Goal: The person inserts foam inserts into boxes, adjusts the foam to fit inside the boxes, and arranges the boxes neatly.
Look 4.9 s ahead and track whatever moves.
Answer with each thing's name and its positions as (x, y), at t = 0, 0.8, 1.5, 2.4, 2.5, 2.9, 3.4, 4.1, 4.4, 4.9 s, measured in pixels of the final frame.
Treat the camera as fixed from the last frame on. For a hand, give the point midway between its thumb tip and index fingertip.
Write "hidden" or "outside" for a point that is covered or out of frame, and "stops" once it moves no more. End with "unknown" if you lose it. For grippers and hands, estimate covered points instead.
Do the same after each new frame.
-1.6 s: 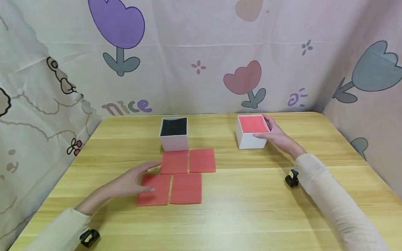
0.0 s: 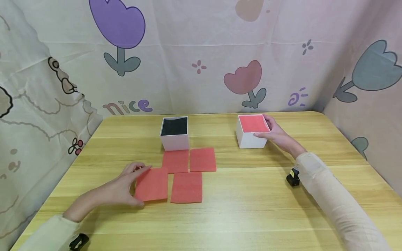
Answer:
red foam square: (151, 184) (174, 160) (212, 130) (237, 119) (240, 119) (252, 122) (255, 123) stops
left hand: (144, 187) (164, 162) (204, 131) (232, 122) (235, 122) (246, 124) stops

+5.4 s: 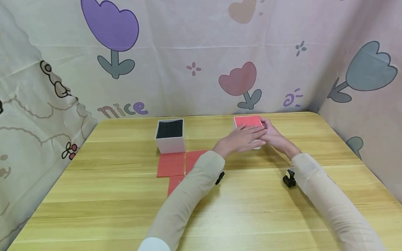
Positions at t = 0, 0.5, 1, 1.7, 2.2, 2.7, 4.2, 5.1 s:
left hand: (263, 137) (261, 134) (258, 127) (258, 127) (243, 127) (242, 127) (172, 148) (163, 171)

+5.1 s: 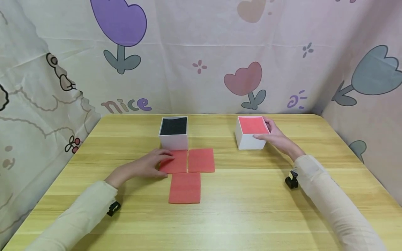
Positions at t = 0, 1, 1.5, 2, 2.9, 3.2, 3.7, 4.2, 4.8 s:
red foam square: (174, 162) (174, 162) (174, 162) (173, 164) (169, 153) (178, 145) (212, 126) (228, 120) (241, 120)
left hand: (165, 168) (164, 167) (164, 167) (164, 167) (158, 154) (168, 146) (203, 126) (220, 120) (235, 120)

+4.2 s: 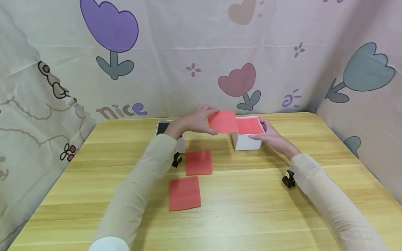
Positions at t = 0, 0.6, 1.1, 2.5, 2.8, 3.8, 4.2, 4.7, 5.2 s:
red foam square: (223, 122) (237, 121) (248, 123) (251, 125) (252, 125) (248, 122) (254, 126) stops
left hand: (216, 122) (231, 122) (241, 123) (242, 125) (249, 128) (259, 139) (261, 129) stops

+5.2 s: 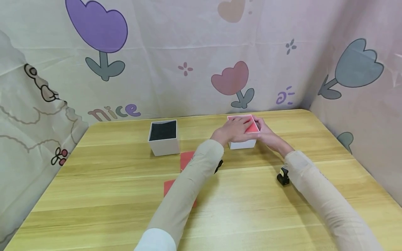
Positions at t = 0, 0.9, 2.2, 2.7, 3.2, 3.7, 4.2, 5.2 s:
red foam square: (169, 186) (169, 186) (169, 186) (169, 186) (169, 186) (180, 192) (186, 170) (216, 126)
left hand: (253, 128) (235, 138) (193, 169) (175, 187) (170, 198) (171, 195) (176, 174) (208, 129)

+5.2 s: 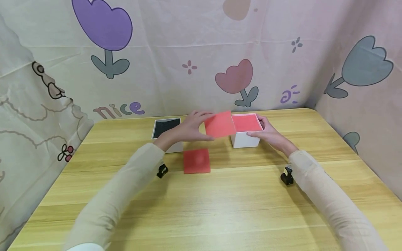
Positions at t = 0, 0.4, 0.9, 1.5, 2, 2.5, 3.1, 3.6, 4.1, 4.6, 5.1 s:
red foam square: (220, 125) (234, 118) (243, 119) (247, 122) (248, 122) (249, 122) (246, 119) (246, 120) (252, 123) stops
left hand: (212, 127) (227, 119) (237, 119) (239, 122) (240, 122) (241, 123) (256, 133) (257, 136) (257, 126) stops

